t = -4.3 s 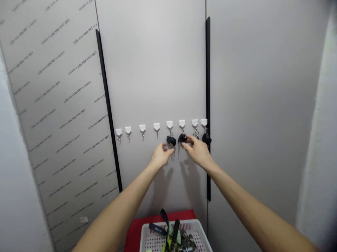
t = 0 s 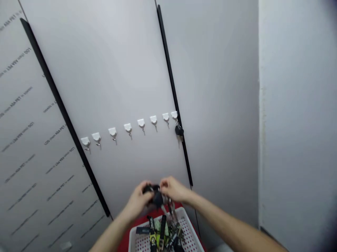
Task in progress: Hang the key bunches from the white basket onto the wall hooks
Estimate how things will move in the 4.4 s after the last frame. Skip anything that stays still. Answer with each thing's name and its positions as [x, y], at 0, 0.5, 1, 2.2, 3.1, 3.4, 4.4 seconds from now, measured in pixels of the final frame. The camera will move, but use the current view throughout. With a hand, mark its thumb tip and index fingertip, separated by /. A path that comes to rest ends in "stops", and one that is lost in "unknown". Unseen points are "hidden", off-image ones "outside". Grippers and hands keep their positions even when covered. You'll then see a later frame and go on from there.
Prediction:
key bunch with green charms and black strap: [154, 238] hidden hidden hidden hidden [150, 242] [115, 215]
black oval-headed key set: [179, 131] [178, 130] [178, 114] hidden hidden hidden hidden
bulky bunch of black keys and fobs: [154, 196] [155, 225] outside hidden hidden hidden hidden
right hand: [163, 192]/[159, 194] [176, 134]/[178, 129] [173, 112]/[175, 114] [135, 144]/[136, 165] [150, 226]/[151, 232] [139, 215]/[142, 228] [110, 170]/[106, 171]

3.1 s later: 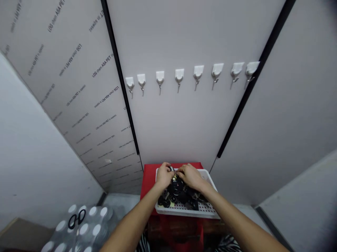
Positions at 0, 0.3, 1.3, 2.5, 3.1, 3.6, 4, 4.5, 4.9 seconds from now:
key bunch with green charms and black strap: hidden [177, 182] [156, 155] [128, 132] [125, 139] [127, 140] [130, 140] [132, 138] [136, 138]
small bunch of black-headed keys: hidden hidden [150, 166] hidden hidden [132, 145] [144, 137] hidden hidden
left hand: [174, 172]/[172, 167] [176, 176]/[175, 169] [153, 120]/[152, 115] [129, 102]/[127, 100] [127, 112]/[128, 114] [126, 135]/[129, 137] [128, 141]/[132, 134] [129, 142]/[128, 136] [134, 146]/[134, 136]
right hand: [178, 172]/[178, 176] [175, 162]/[174, 171] [162, 114]/[158, 115] [130, 95]/[128, 91] [132, 137]/[128, 135] [132, 136]/[135, 137] [146, 131]/[142, 132] [135, 136]/[134, 131] [136, 129]/[137, 133]

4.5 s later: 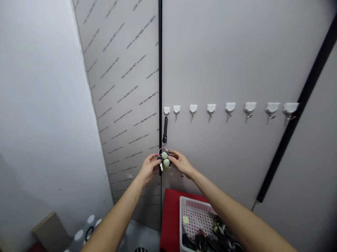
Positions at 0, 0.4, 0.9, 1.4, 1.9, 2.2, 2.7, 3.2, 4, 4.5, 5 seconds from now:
key bunch with green charms and black strap: [165, 158] [171, 159] [167, 159] [163, 156] [164, 161] [167, 159] [163, 153] [167, 155] [163, 151] stops
black car fob with leather strap: hidden hidden hidden hidden hidden hidden hidden hidden [215, 249] [215, 249] [206, 215]
small bunch of black-headed keys: hidden hidden hidden hidden [158, 156] [163, 152] [195, 197] [195, 216] stops
left hand: [162, 161]/[160, 156] [167, 166]/[167, 157] [159, 158]/[162, 153] [157, 159]/[157, 156] [156, 152]/[158, 150] [161, 155]/[163, 149] [160, 155]/[159, 154] [168, 153]/[162, 147] [191, 198]/[194, 191] [206, 233]/[208, 234] [208, 206]/[209, 215]
right hand: [168, 157]/[166, 152] [169, 150]/[169, 154] [167, 148]/[167, 153] [163, 148]/[161, 147] [163, 155]/[161, 154] [166, 150]/[165, 150] [200, 195]/[195, 198] [217, 209]/[212, 212] [231, 227]/[224, 222] [226, 234]/[219, 224] [209, 205]/[202, 202]

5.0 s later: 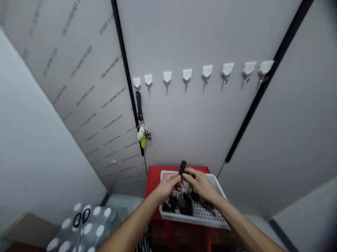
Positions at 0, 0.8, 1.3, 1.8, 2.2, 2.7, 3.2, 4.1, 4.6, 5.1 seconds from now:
black car fob with leather strap: [182, 183] [154, 123] [154, 124] stops
brass key bunch on large ring: [193, 190] [193, 190] [193, 190] [193, 190] [193, 190] [193, 190] [191, 185] [179, 177] [178, 179] [180, 154]
left hand: [182, 176]/[183, 183] [155, 109]/[158, 111] [152, 106]/[155, 112] [162, 152]/[164, 145] [173, 186]/[175, 181] [181, 189]/[182, 184] [183, 183]/[186, 182] [176, 168]/[176, 165] [169, 162]/[171, 159] [163, 150]/[164, 148]
right hand: [183, 175]/[178, 173] [152, 97]/[150, 101] [148, 98]/[148, 102] [172, 141]/[170, 143] [200, 183]/[196, 180] [196, 189]/[191, 181] [198, 187]/[193, 186] [183, 182]/[178, 179] [180, 176]/[177, 179] [180, 141]/[182, 144]

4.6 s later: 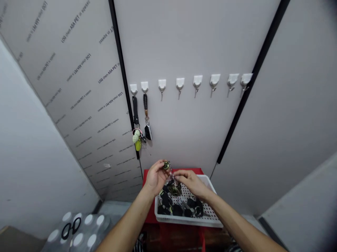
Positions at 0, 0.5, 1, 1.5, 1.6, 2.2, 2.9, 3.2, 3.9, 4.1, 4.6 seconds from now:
brass key bunch on large ring: [172, 181] [174, 156] [163, 109] [163, 111] stops
black-headed keys on round ring: hidden hidden hidden [199, 207] [199, 207] [193, 196] [192, 192] [186, 184] [179, 101] [177, 101] [178, 105]
left hand: [164, 164]/[165, 161] [158, 152]/[159, 150] [161, 108]/[164, 96] [163, 127]/[164, 116] [168, 152]/[171, 142] [183, 206]/[185, 200] [180, 195]/[182, 189] [188, 187]/[191, 182] [180, 102]/[181, 101] [182, 104]/[182, 104] [175, 160]/[176, 155]
right hand: [174, 177]/[171, 180] [174, 143]/[176, 146] [164, 92]/[164, 93] [172, 111]/[170, 107] [178, 134]/[174, 131] [195, 202]/[189, 194] [192, 182]/[193, 187] [189, 175]/[189, 178] [184, 89]/[183, 92] [182, 91]/[181, 94] [186, 150]/[183, 149]

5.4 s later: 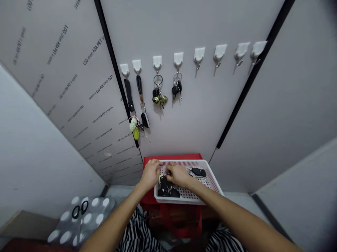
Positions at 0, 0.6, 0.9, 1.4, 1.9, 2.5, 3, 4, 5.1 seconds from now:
small bunch of black-headed keys: [168, 172] [173, 156] [183, 141] [202, 76] [195, 81] stops
black keys on silver carabiner: [190, 181] [190, 181] [190, 181] [190, 181] [190, 181] [183, 185] [180, 175] [221, 88] [212, 90]
black oval-headed key set: [198, 172] [198, 172] [198, 172] [198, 172] [198, 172] [198, 172] [198, 172] [198, 172] [191, 173]
left hand: [158, 170]/[163, 167] [172, 162]/[172, 151] [177, 143]/[180, 141] [198, 85]/[197, 76] [191, 94]/[190, 84] [171, 191]/[173, 183] [177, 175]/[179, 175] [231, 102]/[231, 93] [166, 185]/[169, 184]
right hand: [168, 176]/[166, 173] [173, 152]/[174, 154] [185, 134]/[185, 137] [205, 67]/[204, 70] [205, 73]/[201, 73] [184, 188]/[180, 184] [182, 178]/[181, 178] [225, 68]/[223, 73] [187, 178]/[184, 173]

